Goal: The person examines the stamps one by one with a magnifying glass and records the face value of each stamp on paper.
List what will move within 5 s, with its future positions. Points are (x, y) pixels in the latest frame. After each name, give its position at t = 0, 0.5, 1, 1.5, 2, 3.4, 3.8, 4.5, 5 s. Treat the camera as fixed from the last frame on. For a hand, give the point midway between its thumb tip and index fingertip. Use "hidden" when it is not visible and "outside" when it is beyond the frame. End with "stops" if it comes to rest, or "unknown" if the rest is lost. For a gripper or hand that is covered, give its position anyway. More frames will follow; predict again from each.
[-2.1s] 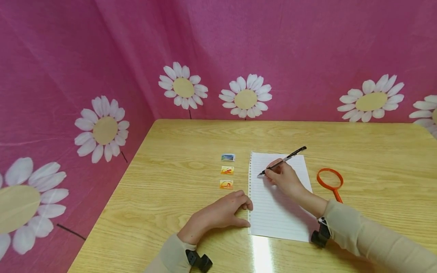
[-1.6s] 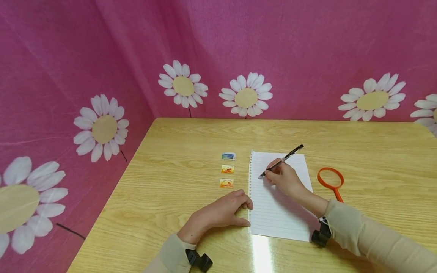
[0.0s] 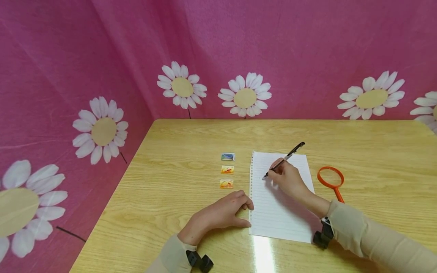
black ballpoint pen: (284, 159) (288, 158) (287, 158) (288, 158) (291, 157) (306, 159) (313, 160) (330, 162) (346, 164)
right hand: (272, 170) (275, 168) (274, 169) (275, 168) (275, 164) (286, 165) (291, 165) (305, 164) (318, 165)

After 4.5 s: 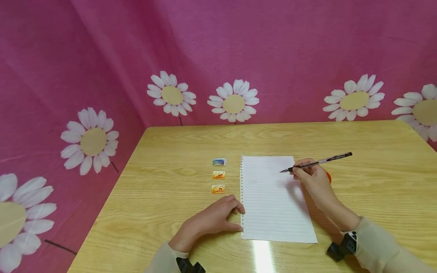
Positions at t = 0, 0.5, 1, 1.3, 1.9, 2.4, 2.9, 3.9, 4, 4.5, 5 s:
black ballpoint pen: (316, 163) (330, 164) (347, 164) (357, 166) (377, 169) (386, 171) (389, 172) (370, 173) (367, 172) (364, 169) (362, 175)
right hand: (292, 166) (305, 166) (319, 165) (327, 166) (344, 167) (353, 167) (357, 166) (360, 159) (362, 157) (364, 160) (356, 161)

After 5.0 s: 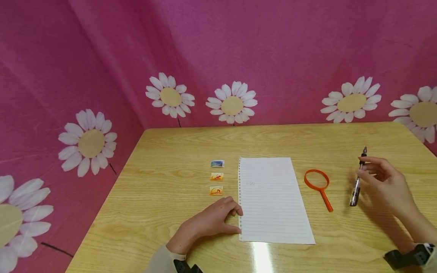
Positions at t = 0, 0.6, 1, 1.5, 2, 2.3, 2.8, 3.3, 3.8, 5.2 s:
black ballpoint pen: (359, 177) (349, 191) (348, 194) (349, 194) stops
left hand: (243, 220) (243, 220) (243, 220) (243, 220) (240, 211) (231, 198) (222, 186) (217, 175) stops
right hand: (354, 163) (337, 176) (334, 180) (334, 177) (330, 184) (327, 187) (326, 194) (326, 200) (326, 202) (327, 198)

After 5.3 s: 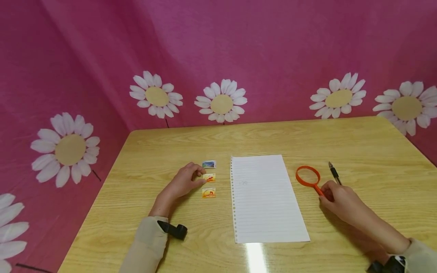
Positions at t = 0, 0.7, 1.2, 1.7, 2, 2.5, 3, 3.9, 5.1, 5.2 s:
orange magnifying glass: (311, 180) (310, 172) (309, 170) (300, 171) (294, 171) (286, 172) (276, 172) (251, 174) (229, 179) (227, 179)
right hand: (319, 193) (321, 183) (320, 180) (314, 179) (308, 179) (300, 179) (289, 178) (265, 177) (246, 181) (245, 181)

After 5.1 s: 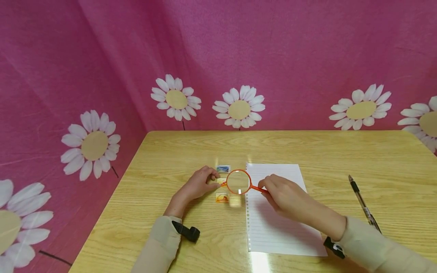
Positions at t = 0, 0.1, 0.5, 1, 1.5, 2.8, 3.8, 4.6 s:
orange magnifying glass: (244, 184) (243, 185) (239, 185) (234, 186) (235, 187) (237, 186) (247, 187) (258, 186)
right hand: (262, 188) (261, 188) (258, 189) (252, 189) (251, 189) (255, 189) (264, 191) (274, 190)

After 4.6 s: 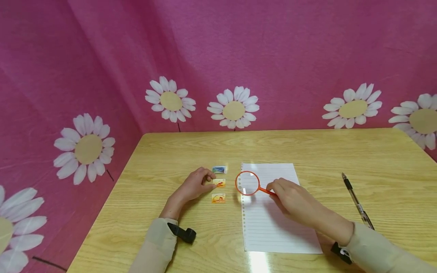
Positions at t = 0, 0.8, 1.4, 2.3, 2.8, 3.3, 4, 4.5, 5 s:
orange magnifying glass: (253, 186) (272, 183) (283, 182) (305, 181) (319, 181) (323, 181) (324, 186) (323, 186) (321, 190)
right hand: (268, 189) (288, 189) (300, 188) (318, 191) (333, 193) (332, 189) (333, 196) (331, 200) (328, 207)

